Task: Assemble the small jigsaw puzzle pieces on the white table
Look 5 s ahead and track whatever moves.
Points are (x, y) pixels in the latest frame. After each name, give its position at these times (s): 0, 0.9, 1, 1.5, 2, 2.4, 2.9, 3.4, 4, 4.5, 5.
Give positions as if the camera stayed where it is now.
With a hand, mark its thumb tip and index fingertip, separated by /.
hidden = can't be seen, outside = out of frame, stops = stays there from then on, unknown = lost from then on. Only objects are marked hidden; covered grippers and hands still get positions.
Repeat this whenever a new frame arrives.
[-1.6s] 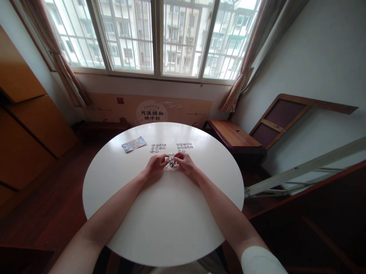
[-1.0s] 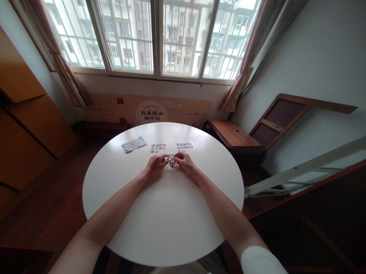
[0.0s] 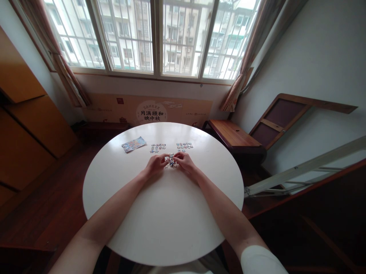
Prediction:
small jigsaw puzzle piece: (172, 156) (172, 156) (172, 156) (172, 156) (172, 156) (172, 157) (172, 156) (172, 157) (174, 155) (180, 156) (184, 153)
right hand: (173, 158)/(174, 158) (173, 158)/(173, 158) (173, 158)/(173, 158) (173, 158)/(173, 158) (173, 158)/(173, 158) (173, 158)/(174, 158) (173, 158)/(173, 158) (173, 158)/(174, 158) (175, 155)/(176, 156) (180, 155)/(180, 156) (185, 151)/(185, 150)

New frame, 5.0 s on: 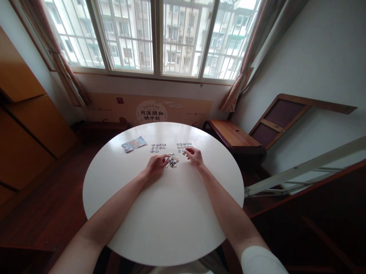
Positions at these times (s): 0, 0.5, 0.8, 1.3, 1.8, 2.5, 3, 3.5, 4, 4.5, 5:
small jigsaw puzzle piece: (184, 153) (173, 155) (171, 156) (161, 152) stops
left hand: (169, 159)/(170, 158) (172, 160)/(173, 158) (171, 159)/(172, 157) (162, 152)/(163, 152) (158, 150)/(160, 149) (164, 155)/(164, 156) (164, 159)/(164, 155) (164, 159)/(163, 156) (164, 156)/(165, 153) (166, 161)/(167, 156) (166, 160)/(165, 159)
right hand: (185, 151)/(185, 150) (174, 156)/(173, 156) (172, 156)/(171, 156) (177, 154)/(176, 157) (177, 155)/(176, 157) (177, 155)/(176, 158) (177, 155)/(176, 158) (176, 156)/(175, 159) (178, 155)/(176, 157) (177, 158)/(175, 157) (177, 158)/(175, 158)

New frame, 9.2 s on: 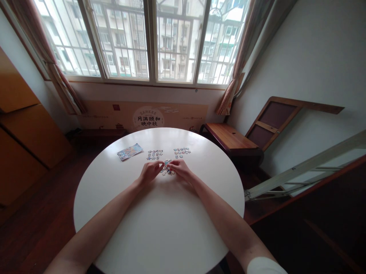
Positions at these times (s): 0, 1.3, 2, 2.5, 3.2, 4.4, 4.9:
small light blue jigsaw puzzle piece: (166, 163) (165, 162) (165, 163) (165, 163) (165, 163) (157, 162) (158, 164)
left hand: (164, 166)/(164, 165) (163, 164)/(163, 164) (163, 165)/(164, 165) (163, 165)/(164, 164) (163, 165)/(164, 165) (157, 162)/(158, 162) (159, 163)/(158, 163)

